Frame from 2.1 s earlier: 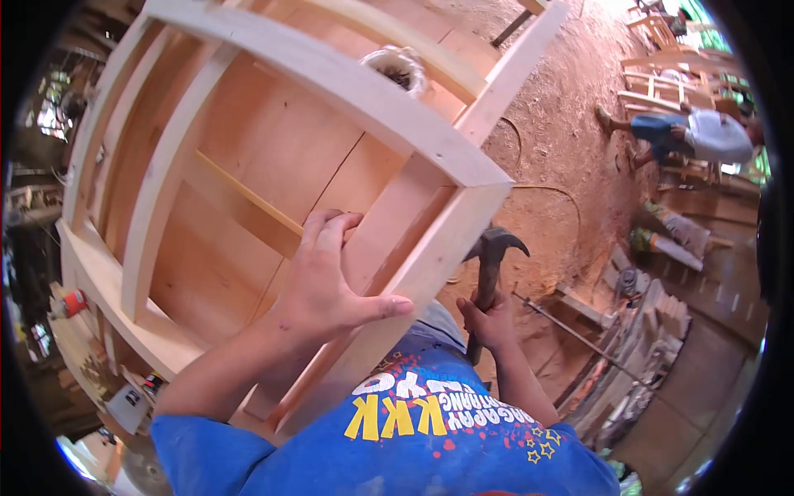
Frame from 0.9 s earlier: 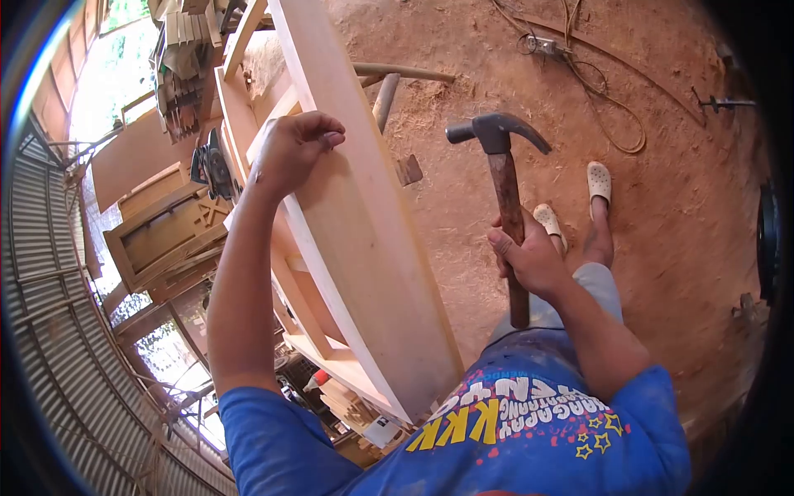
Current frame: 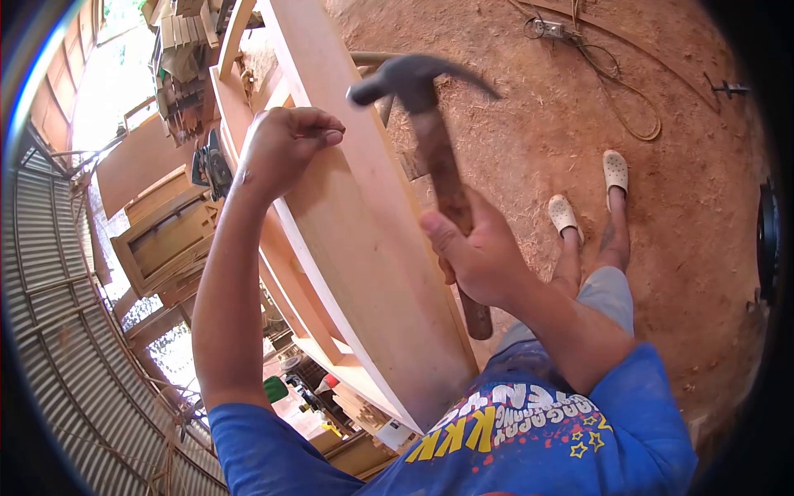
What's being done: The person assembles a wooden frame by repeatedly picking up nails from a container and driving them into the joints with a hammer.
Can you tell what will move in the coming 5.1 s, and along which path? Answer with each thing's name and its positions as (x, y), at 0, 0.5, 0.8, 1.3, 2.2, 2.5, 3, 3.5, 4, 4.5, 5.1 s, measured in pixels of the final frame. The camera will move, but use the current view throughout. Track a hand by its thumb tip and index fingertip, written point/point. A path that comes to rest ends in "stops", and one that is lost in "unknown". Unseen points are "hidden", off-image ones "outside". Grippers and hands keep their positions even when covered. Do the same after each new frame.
claw hammer with wooden handle: (440, 167) (565, 136) (421, 167) (572, 147) (393, 183) (511, 171) (478, 165) (381, 137) (376, 126) (434, 193) (434, 161)
left hand: (336, 136)/(331, 130) (308, 153)/(285, 113) (290, 181)/(278, 157) (287, 180)/(278, 159) (284, 180)/(274, 157) (283, 181)/(274, 159) (286, 184)/(267, 161) (280, 185)/(260, 162) (280, 183)/(260, 161) (279, 183)/(259, 162) (287, 189)/(248, 162)
right hand: (428, 219)/(430, 211) (492, 201)/(487, 205) (418, 211)/(423, 220) (457, 195)/(452, 204) (403, 213)/(402, 209) (437, 217)/(444, 225) (503, 217)/(524, 204) (413, 100)/(397, 107) (405, 90)/(398, 89) (483, 208)/(477, 193) (465, 191)/(475, 151)

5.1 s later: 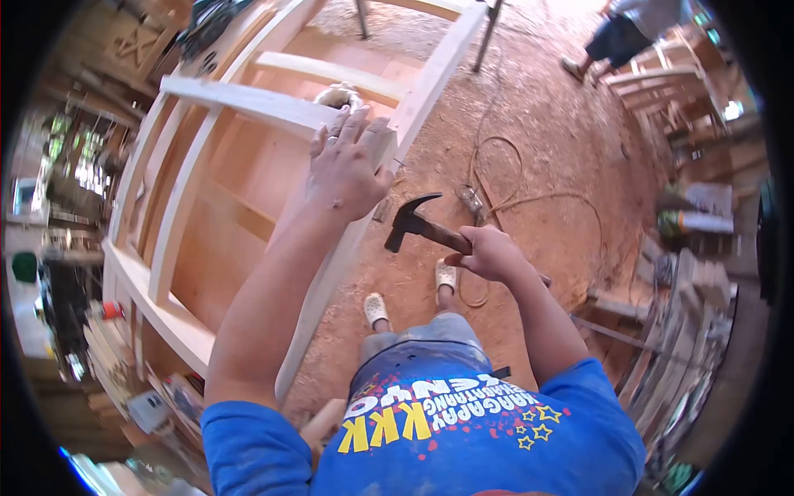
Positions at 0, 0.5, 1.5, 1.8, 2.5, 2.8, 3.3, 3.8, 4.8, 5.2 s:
claw hammer with wooden handle: (444, 237) (428, 189) (439, 194) (441, 193) (431, 206) (434, 201) (430, 209) (453, 216) (462, 221) (463, 222)
left hand: (380, 166)/(379, 118) (379, 161)/(379, 124) (379, 155)/(378, 124) (378, 148)/(375, 124) (397, 181)/(409, 135) (401, 203)/(401, 158) (396, 189)/(402, 160) (412, 177)/(413, 159) stops
right hand: (451, 262)/(466, 250) (443, 196)/(449, 187) (469, 217)/(474, 204) (469, 216)/(475, 203) (451, 232)/(456, 223) (459, 233)/(464, 220) (452, 237)/(455, 227) (500, 250)/(494, 258) (502, 264)/(505, 258) (503, 258)/(502, 260)

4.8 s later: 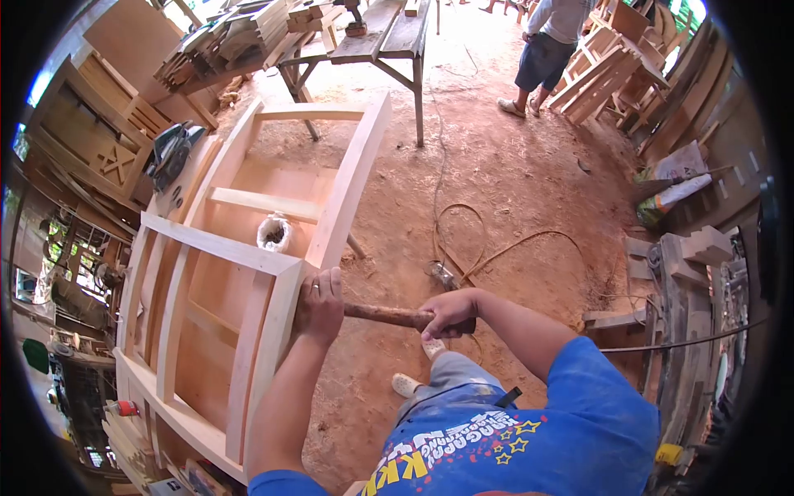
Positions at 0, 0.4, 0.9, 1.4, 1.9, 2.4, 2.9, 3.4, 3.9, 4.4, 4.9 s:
claw hammer with wooden handle: (378, 314) (380, 314) (373, 312) (378, 334) (379, 350) (387, 341) (451, 322) (461, 303) (447, 309) (435, 332) (443, 353)
left hand: (334, 289)/(331, 268) (334, 289)/(333, 269) (333, 290)/(330, 271) (338, 302)/(337, 291) (336, 314)/(339, 299) (363, 306)/(372, 296) (435, 346)/(428, 353) (276, 230)/(276, 224) (277, 229)/(276, 227) (259, 194)/(258, 197) (303, 285)/(306, 273)
right hand: (422, 341)/(429, 335) (423, 336)/(428, 337) (411, 316)/(405, 328) (405, 319)/(401, 323) (411, 329)/(407, 328) (402, 375)/(404, 373) (485, 329)/(488, 317) (493, 312)/(495, 302) (462, 337)/(472, 332) (450, 360)/(459, 357) (435, 387)/(441, 385)

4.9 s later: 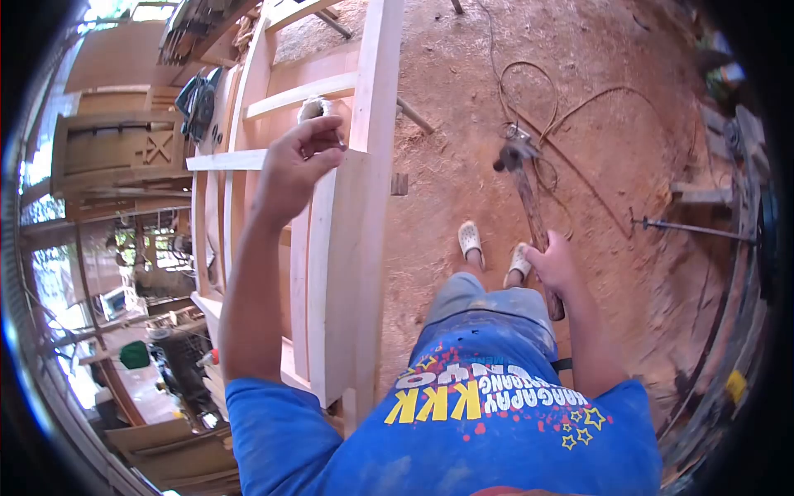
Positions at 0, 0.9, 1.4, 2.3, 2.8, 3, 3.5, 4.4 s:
claw hammer with wooden handle: (530, 208) (445, 250) (459, 231) (452, 223) (471, 236) (482, 219) (524, 221) (443, 191)
metal nail: (340, 141) (394, 161) stops
left hand: (336, 140)/(340, 129) (377, 160)/(377, 158) (376, 160)/(378, 158) (376, 163)/(379, 150) (347, 249)/(308, 199) (351, 244)/(311, 197) (357, 231)/(315, 187) (352, 234)/(317, 190)
right hand: (525, 252)/(532, 251) (433, 273)/(440, 272) (440, 256)/(444, 255) (428, 246)/(433, 244) (451, 258)/(458, 254) (449, 244)/(455, 240) (482, 226)/(477, 230) (433, 219)/(433, 219)

